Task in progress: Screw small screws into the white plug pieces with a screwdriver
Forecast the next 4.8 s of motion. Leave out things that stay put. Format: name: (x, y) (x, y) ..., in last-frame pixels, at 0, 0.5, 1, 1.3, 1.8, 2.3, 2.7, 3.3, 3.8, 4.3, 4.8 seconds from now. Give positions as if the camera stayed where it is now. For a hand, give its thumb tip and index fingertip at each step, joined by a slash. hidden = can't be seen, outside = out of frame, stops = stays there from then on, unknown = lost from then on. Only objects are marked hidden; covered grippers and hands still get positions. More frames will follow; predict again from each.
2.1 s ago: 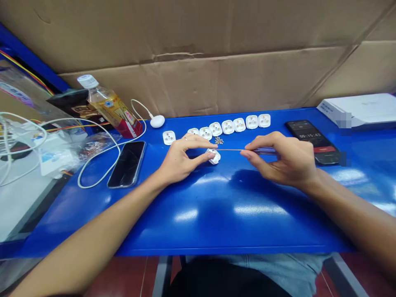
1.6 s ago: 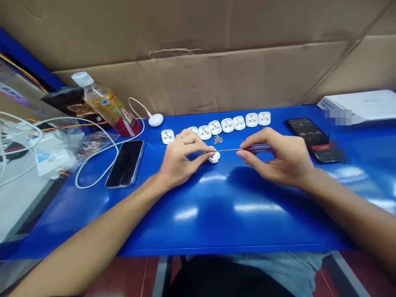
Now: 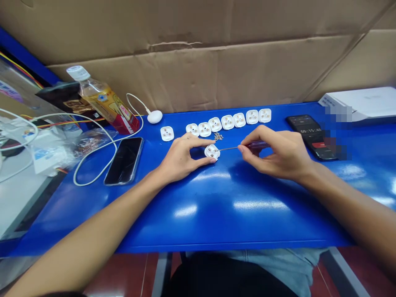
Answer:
right hand: (243, 149)/(245, 151) (243, 148)/(245, 150) (241, 151)/(237, 142) (241, 148)/(239, 142) (242, 145)/(241, 137) (240, 145)/(243, 137) (238, 145)/(243, 137) (241, 144)/(243, 139) (242, 146)/(241, 136) (240, 148)/(239, 140) (238, 145)/(242, 143)

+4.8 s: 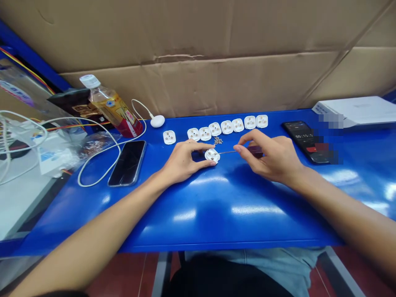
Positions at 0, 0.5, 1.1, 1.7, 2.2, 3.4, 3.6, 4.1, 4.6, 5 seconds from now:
screwdriver with red and purple handle: (242, 150) (241, 152) (238, 149) (239, 145) (240, 146) (238, 144) (239, 144) (239, 142) (238, 146) (239, 151)
white square plug piece: (212, 156) (212, 157) (208, 154) (196, 150) (179, 141) (184, 136) stops
white square plug piece: (193, 134) (193, 134) (193, 134) (193, 134) (193, 134) (196, 139) (197, 140) (203, 152) stops
left hand: (217, 163)/(216, 147) (217, 163)/(217, 149) (211, 160)/(213, 144) (200, 158)/(200, 143) (180, 145)/(186, 136) (196, 148)/(197, 133) (200, 147)/(199, 134) (208, 160)/(209, 141) (209, 145)/(210, 140) (212, 153)/(207, 152)
right hand: (237, 149)/(241, 147) (240, 156)/(238, 154) (232, 148)/(238, 152) (238, 145)/(242, 145) (237, 147)/(241, 148) (237, 148)/(237, 146) (237, 148)/(235, 145) (239, 146)/(238, 144) (240, 151)/(239, 149) (244, 152)/(242, 152)

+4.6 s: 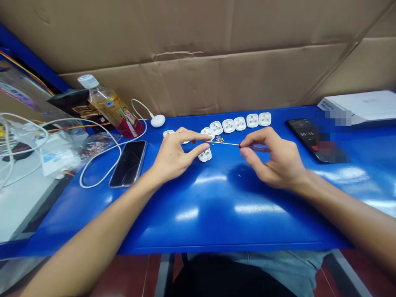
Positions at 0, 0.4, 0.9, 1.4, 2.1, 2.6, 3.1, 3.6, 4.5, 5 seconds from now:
screwdriver with red and purple handle: (240, 145) (242, 151) (241, 154) (241, 151) stops
white square plug piece: (205, 154) (205, 154) (205, 154) (206, 153) (212, 155) (213, 155) (213, 156) (213, 157) stops
left hand: (210, 145)/(212, 139) (213, 152)/(208, 152) (212, 155)/(213, 153) (206, 162)/(210, 142) (215, 164)/(219, 146) (217, 165)/(219, 147) (217, 164)/(219, 146) (217, 165)/(218, 148) (219, 168)/(219, 156) (219, 168)/(220, 154)
right hand: (243, 151)/(242, 148) (246, 152)/(244, 152) (244, 157)/(242, 158) (244, 154)/(243, 155) (245, 156)/(243, 156) (245, 157)/(241, 157) (243, 155)/(242, 149) stops

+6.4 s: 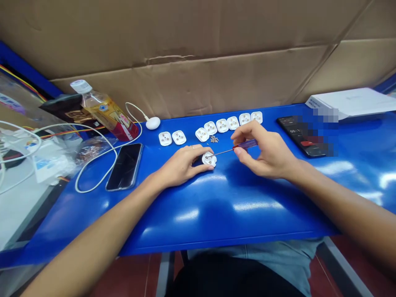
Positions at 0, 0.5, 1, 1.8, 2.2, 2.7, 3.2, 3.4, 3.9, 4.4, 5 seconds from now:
screwdriver with red and purple handle: (235, 148) (235, 148) (236, 152) (233, 150) (230, 142) (228, 143) (230, 143) (230, 144) (229, 149) (231, 149) (232, 155)
white square plug piece: (209, 160) (210, 160) (209, 161) (208, 160) (202, 156) stops
left hand: (215, 168)/(216, 155) (216, 169)/(216, 157) (217, 170)/(216, 159) (214, 169)/(214, 158) (209, 163)/(209, 151) (203, 147)/(205, 140) (204, 147)/(205, 139) (204, 145)/(205, 141) (207, 152)/(203, 152) (205, 152)/(206, 150) (206, 166)/(206, 149)
right hand: (234, 150)/(233, 141) (232, 148)/(234, 142) (232, 149)/(235, 148) (228, 151)/(235, 154) (229, 143)/(230, 144) (227, 145)/(228, 146) (230, 147)/(230, 146) (229, 149)/(229, 147) (228, 155)/(224, 154) (234, 154)/(234, 150) (236, 159)/(236, 159)

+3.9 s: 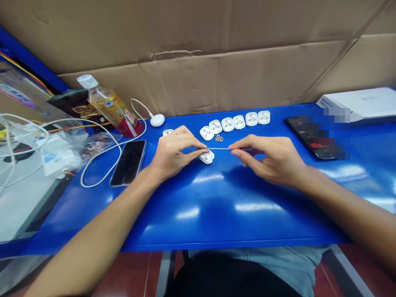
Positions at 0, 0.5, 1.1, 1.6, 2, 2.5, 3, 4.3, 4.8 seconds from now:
screwdriver with red and purple handle: (236, 148) (237, 149) (238, 155) (236, 156) (236, 156) (235, 158) (236, 153) (236, 159) (237, 154)
left hand: (211, 151)/(208, 150) (210, 151)/(211, 149) (210, 165)/(210, 148) (211, 165)/(213, 148) (211, 164)/(213, 149) (211, 163)/(212, 146) (211, 162)/(212, 146) (213, 162)/(217, 144) (213, 161)/(216, 143)
right hand: (234, 155)/(230, 154) (240, 154)/(241, 150) (242, 159)/(243, 159) (240, 162)/(240, 160) (240, 161)/(238, 158) (240, 162)/(237, 164) (239, 159)/(236, 153) (238, 163)/(234, 167) (237, 156)/(234, 150)

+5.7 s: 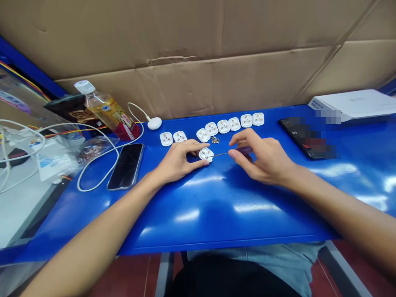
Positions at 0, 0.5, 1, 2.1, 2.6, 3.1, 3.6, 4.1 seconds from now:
screwdriver with red and purple handle: (233, 153) (233, 154) (233, 152) (233, 151) (233, 151) (232, 151) (238, 139) (236, 139)
right hand: (232, 153)/(231, 147) (234, 152)/(232, 147) (233, 152)/(233, 147) (232, 152)/(235, 150) (230, 151)/(235, 149) (227, 150)/(234, 155) (236, 139)/(238, 141) (235, 140)/(236, 142)

